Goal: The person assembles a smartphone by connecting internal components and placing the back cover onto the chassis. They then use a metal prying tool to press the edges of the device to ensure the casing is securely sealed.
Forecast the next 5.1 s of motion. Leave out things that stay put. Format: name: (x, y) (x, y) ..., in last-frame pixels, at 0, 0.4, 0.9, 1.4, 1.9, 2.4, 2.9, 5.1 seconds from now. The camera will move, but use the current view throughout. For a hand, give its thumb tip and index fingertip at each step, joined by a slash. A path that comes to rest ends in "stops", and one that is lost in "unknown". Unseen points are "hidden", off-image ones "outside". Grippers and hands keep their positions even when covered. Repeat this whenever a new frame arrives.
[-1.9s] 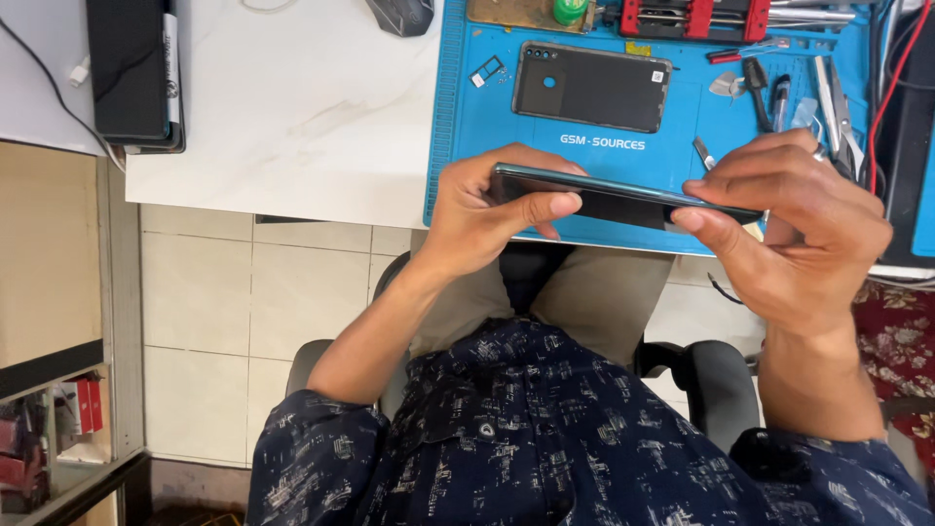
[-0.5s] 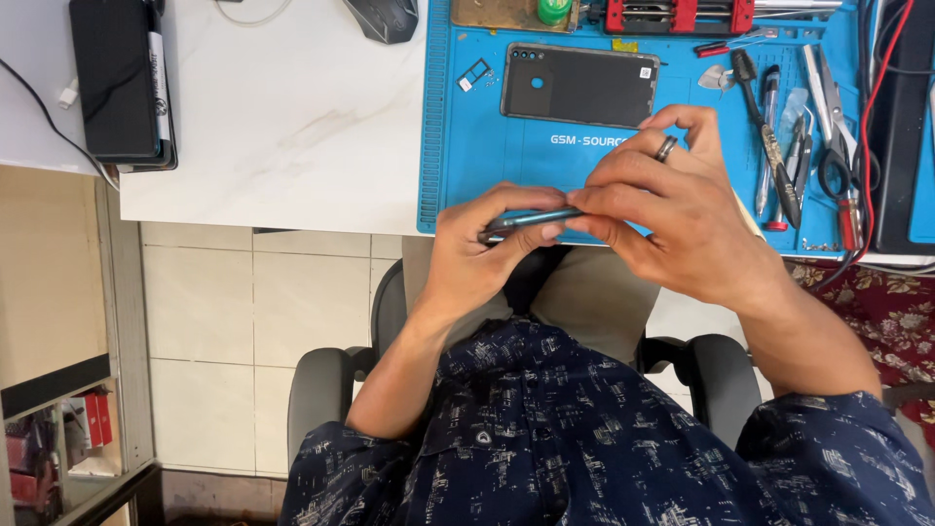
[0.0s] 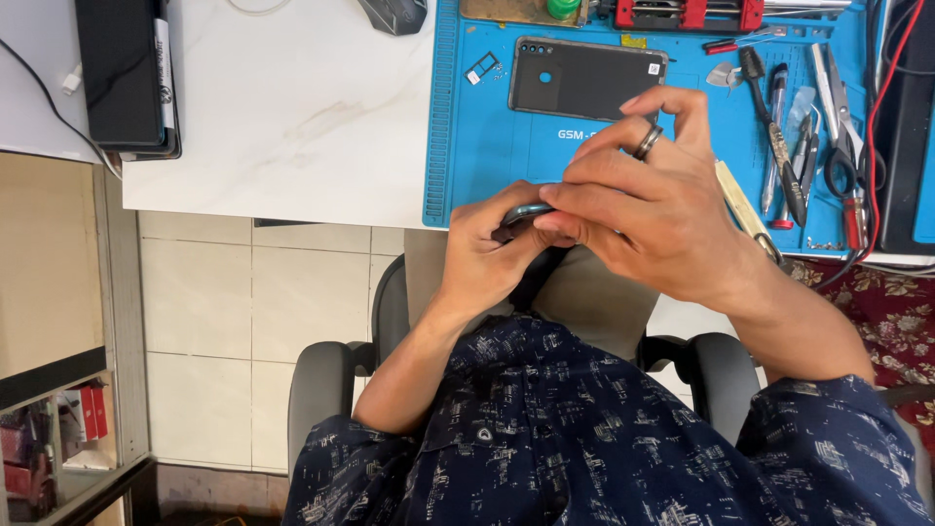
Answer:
black smartphone without back cover: (532, 216) (525, 223) (548, 171) (586, 249) (567, 239) (566, 217) (605, 219) (443, 193)
left hand: (568, 229)/(565, 222) (547, 228)/(541, 238) (491, 203)/(482, 194) (607, 288)/(555, 288) (607, 267)/(569, 272) (513, 208)/(624, 209) (586, 256)/(521, 168) (329, 145)/(462, 86)
right hand: (536, 226)/(550, 210) (521, 222)/(521, 219) (665, 182)/(683, 133) (595, 229)/(604, 204) (624, 213)/(640, 197) (624, 191)/(609, 126) (712, 251)/(658, 188) unknown

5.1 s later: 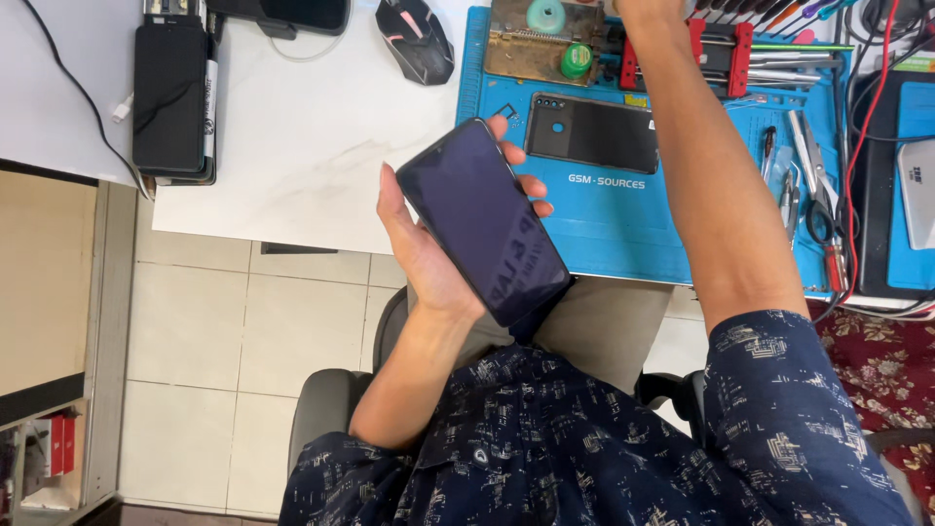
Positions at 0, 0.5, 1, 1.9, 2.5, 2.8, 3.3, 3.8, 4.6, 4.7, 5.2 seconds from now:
black smartphone without back cover: (482, 222) (516, 256) (539, 283) (554, 281) (555, 284) (545, 320) (558, 351) (556, 387) stops
black cleaning brush with taped handle: hidden hidden hidden (637, 243) (639, 229) (713, 220) (704, 272) (705, 312) (694, 305) (713, 316) (762, 321)
left hand: (384, 176)/(504, 131) (441, 205)/(554, 178) (482, 239)/(584, 214) (496, 234)/(584, 211) (496, 230)/(588, 221) (504, 236)/(608, 264) (534, 263)/(624, 300) (532, 305)/(618, 346) (540, 309)/(632, 352) (539, 309)/(627, 354) (543, 306)/(635, 354)

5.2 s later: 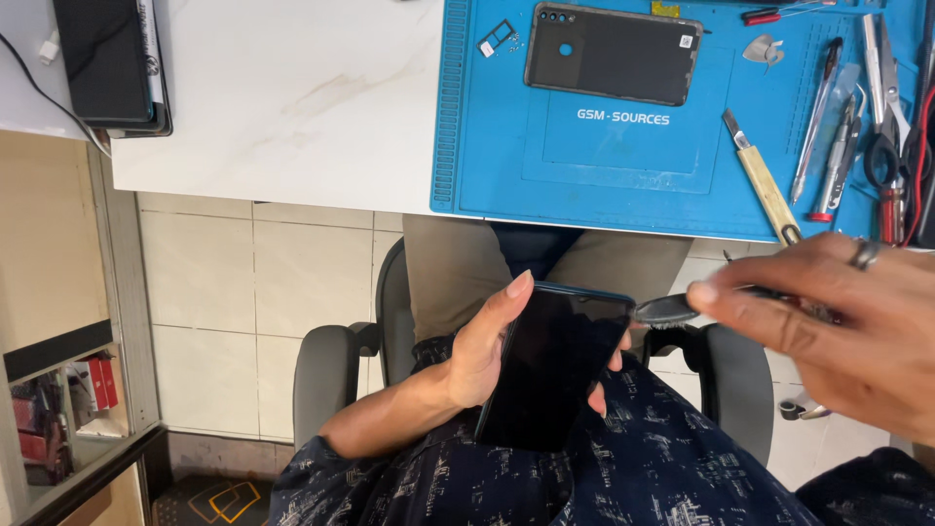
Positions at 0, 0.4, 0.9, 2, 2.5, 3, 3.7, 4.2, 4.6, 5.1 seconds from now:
black smartphone without back cover: (552, 365) (553, 368) (552, 373) (556, 368) (555, 366) (552, 366) (552, 367) (555, 366) (551, 360) (513, 269)
black cleaning brush with taped handle: (789, 300) (730, 290) (718, 291) (692, 268) (647, 255) (667, 268) (670, 268) (663, 260) (686, 258) (749, 190)
left hand: (533, 280)/(636, 332) (534, 278)/(630, 333) (534, 287)/(633, 337) (535, 273)/(643, 335) (535, 273)/(641, 331) (536, 272)/(640, 331) (529, 274)/(628, 319) (532, 278)/(630, 326) (528, 272)/(623, 312) (447, 233)/(573, 212)
right hand: (769, 318)/(695, 293) (706, 308)/(641, 309) (714, 317)/(629, 308) (681, 303)/(644, 296) (642, 294)/(612, 289) (671, 298)/(624, 299) (673, 288)/(624, 291) (654, 287)/(614, 288) (663, 287)/(618, 289) (713, 212)/(685, 198)

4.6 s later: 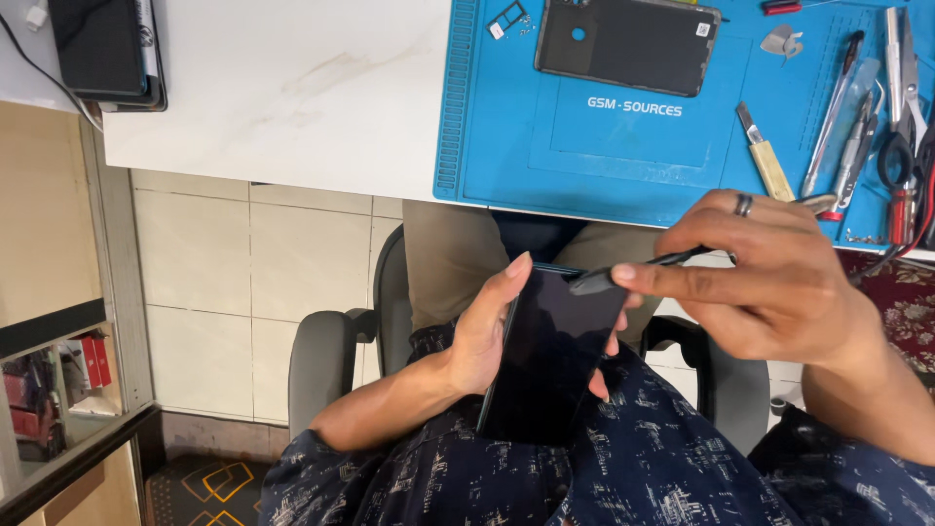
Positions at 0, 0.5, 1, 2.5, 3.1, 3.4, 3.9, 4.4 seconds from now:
black smartphone without back cover: (549, 354) (515, 260) (526, 199) (558, 180) (585, 282) (586, 285) (584, 277) (591, 242)
black cleaning brush with taped handle: (692, 253) (761, 185) (573, 193) (590, 260) (767, 191) (762, 194) (830, 135) (867, 85)
left hand: (529, 264)/(624, 307) (447, 221)/(577, 203) (464, 187)/(574, 112) (479, 168)/(606, 124) (551, 175)/(663, 223) (554, 180)/(658, 227) (548, 174)/(660, 216) (565, 165)/(633, 142)
right hand: (668, 282)/(621, 283) (721, 206)/(694, 190) (579, 193)/(563, 159) (571, 252)/(570, 198) (710, 219)/(674, 211) (706, 211)/(653, 200) (757, 148)/(724, 133) (703, 154)/(675, 70)

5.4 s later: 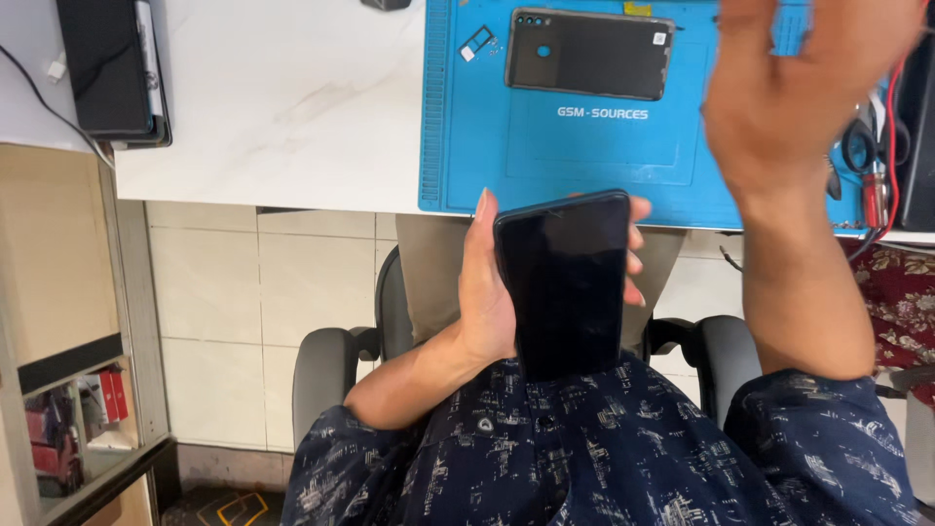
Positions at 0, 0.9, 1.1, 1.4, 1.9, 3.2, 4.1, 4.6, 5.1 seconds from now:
black smartphone without back cover: (565, 285) (571, 289) (561, 275) (558, 263) (555, 227) (567, 297) (563, 289) (558, 238) (560, 195)
black cleaning brush with taped handle: (833, 181) (833, 181) (833, 181) (800, 111) (647, 261) (741, 194) (795, 152) (834, 91) (834, 91)
left hand: (492, 197)/(637, 221) (522, 210)/(638, 234) (495, 201)/(626, 209) (486, 206)/(616, 193) (496, 238)/(598, 162) (508, 202)/(636, 224) (506, 193)/(636, 221) (470, 145)/(601, 134) (605, 188)/(535, 64)

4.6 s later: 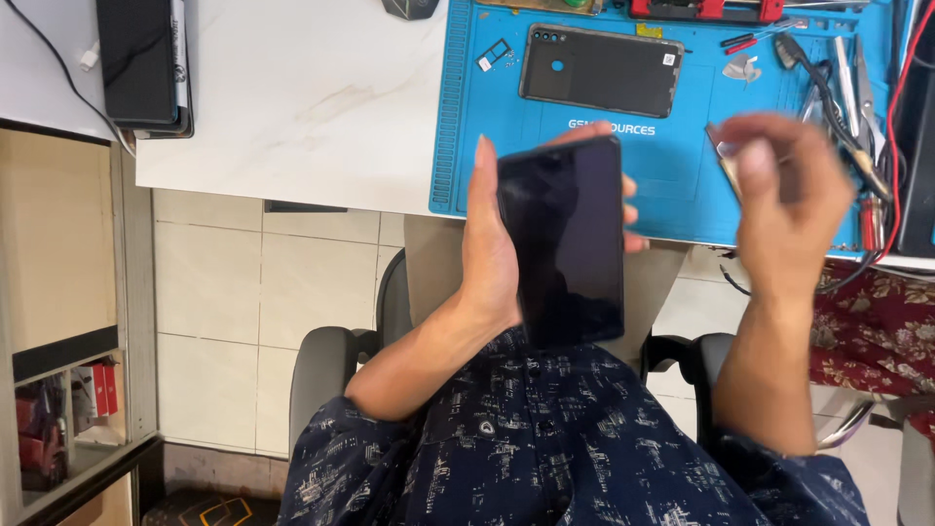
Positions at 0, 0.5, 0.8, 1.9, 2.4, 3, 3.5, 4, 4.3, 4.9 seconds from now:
black smartphone without back cover: (565, 241) (568, 202) (565, 196) (584, 178) (587, 168) (558, 186) (562, 184) (566, 180) (557, 170) (548, 167)
left hand: (485, 148)/(610, 143) (611, 196)/(550, 76) (473, 79)/(501, 35) (531, 120)/(640, 140) (535, 131)/(612, 128) (539, 155)/(612, 123) (547, 173)/(582, 115) (548, 182)/(552, 125) (553, 183)/(538, 125) (550, 173)/(523, 119)
right hand: (748, 164)/(735, 135) (592, 266)/(602, 232) (595, 264)/(605, 226) (590, 246)/(610, 215) (597, 237)/(623, 202) (570, 217)/(595, 180) (566, 188)/(624, 149) (576, 192)/(633, 158) (581, 191)/(608, 164) (580, 188)/(643, 159)

